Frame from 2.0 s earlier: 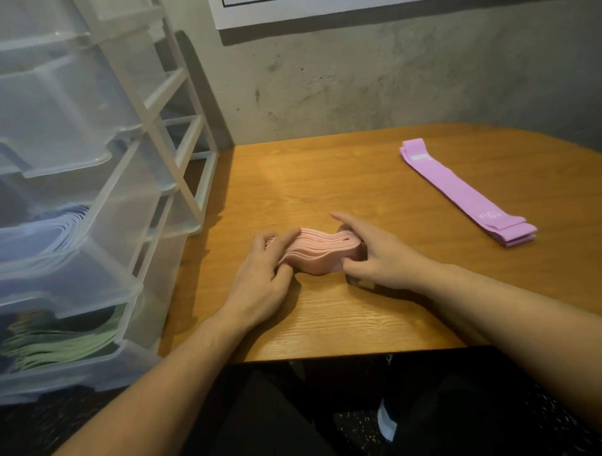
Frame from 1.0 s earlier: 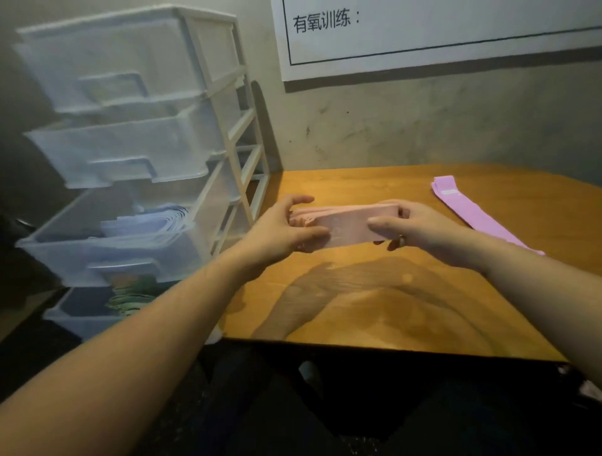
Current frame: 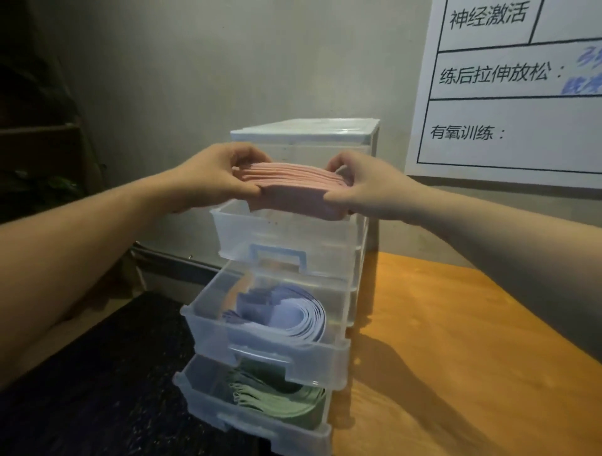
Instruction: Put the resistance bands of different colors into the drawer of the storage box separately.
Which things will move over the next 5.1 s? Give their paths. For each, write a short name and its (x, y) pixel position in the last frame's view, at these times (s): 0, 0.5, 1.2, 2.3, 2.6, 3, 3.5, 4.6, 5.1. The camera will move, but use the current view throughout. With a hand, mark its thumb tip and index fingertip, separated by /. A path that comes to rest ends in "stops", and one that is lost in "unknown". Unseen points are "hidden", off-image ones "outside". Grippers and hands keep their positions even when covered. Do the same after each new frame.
stack of peach-pink resistance bands: (295, 188) (285, 208) (288, 238) stops
left hand: (269, 197)/(273, 170) (256, 214)/(268, 200) (261, 229)/(276, 227) (338, 192)/(329, 211) (467, 202)/(445, 219) outside outside/(601, 318) (600, 331)/(597, 321) (530, 344)/(543, 333)
right hand: (316, 198)/(321, 173) (305, 220)/(303, 196) (308, 232)/(306, 227) (358, 209)/(360, 213) (483, 237)/(471, 237) outside outside outside outside

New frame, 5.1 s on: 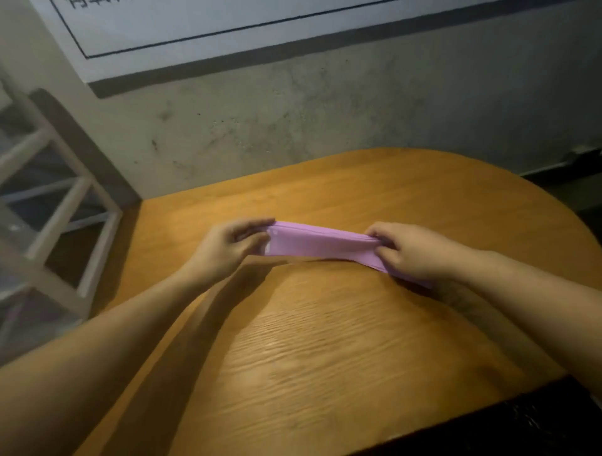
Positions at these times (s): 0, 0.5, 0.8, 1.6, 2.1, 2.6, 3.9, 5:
stack of purple resistance bands: (329, 244) (277, 275) (289, 271) (285, 277) (268, 295) (197, 298) (234, 307) (227, 316)
left hand: (262, 237)/(271, 219) (211, 290)/(215, 272) (210, 292)/(218, 272) (199, 284)/(199, 271) (199, 298)/(196, 280) (186, 292)/(184, 274) (209, 319)/(201, 307) (199, 337)/(200, 315)
right hand: (377, 249)/(362, 241) (322, 270)/(307, 257) (346, 270)/(351, 258) (363, 253)/(359, 253) (309, 237)/(306, 217) (182, 293)/(180, 257) (271, 311)/(268, 288) (261, 318)/(268, 297)

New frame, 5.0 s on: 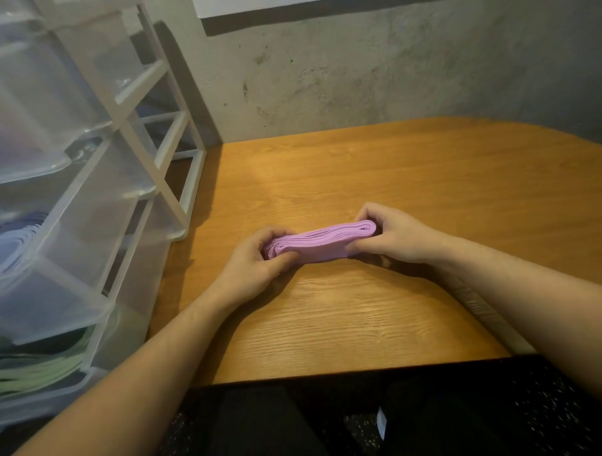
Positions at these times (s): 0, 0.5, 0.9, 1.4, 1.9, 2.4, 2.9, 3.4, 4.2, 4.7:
stack of purple resistance bands: (320, 242) (322, 227) (279, 146) outside outside outside outside outside outside outside
clear plastic drawer (for purple bands): (38, 9) (38, 9) (38, 9) (38, 9) outside outside outside outside outside outside
left hand: (294, 255)/(296, 237) (293, 237)/(291, 222) (233, 140)/(215, 118) outside outside outside outside outside outside outside
right hand: (348, 249)/(357, 232) (351, 228)/(348, 223) (323, 139)/(317, 134) outside outside outside outside outside outside outside

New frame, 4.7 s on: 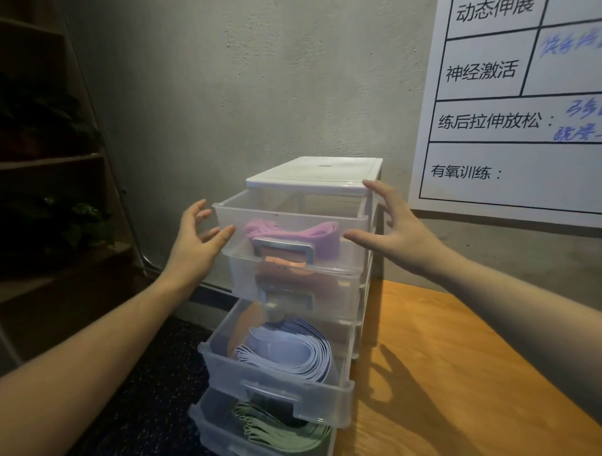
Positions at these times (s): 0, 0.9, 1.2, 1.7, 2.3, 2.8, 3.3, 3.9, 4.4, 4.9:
clear plastic drawer (for purple bands): (293, 233) (310, 212) stops
clear plastic drawer (for pink bands): (295, 290) (295, 290) (294, 278) (303, 268) (311, 259) stops
clear plastic drawer with blue bands: (280, 362) (280, 362) (280, 362) (280, 362) (280, 362) (288, 356) (289, 332) (306, 300) (310, 297) (311, 298)
clear plastic drawer with green bands: (268, 428) (268, 428) (268, 428) (268, 428) (268, 428) (268, 428) (268, 428) (268, 428) (268, 428) (278, 396)
left hand: (233, 227)/(205, 198) (265, 225)/(262, 209) (244, 280)/(242, 253) (261, 272)/(244, 240) (264, 267)/(261, 241) (227, 374)/(229, 341) (234, 339)/(221, 306) (272, 294)/(266, 286) (271, 325)/(271, 312) (222, 436)/(222, 413)
right hand: (345, 235)/(359, 182) (355, 243)/(350, 215) (345, 282)/(340, 247) (357, 281)/(343, 265) (361, 285)/(348, 255) (350, 382)/(338, 360) (341, 362)/(338, 338) (364, 303)/(354, 296) (360, 328)/(351, 311) outside/(315, 453)

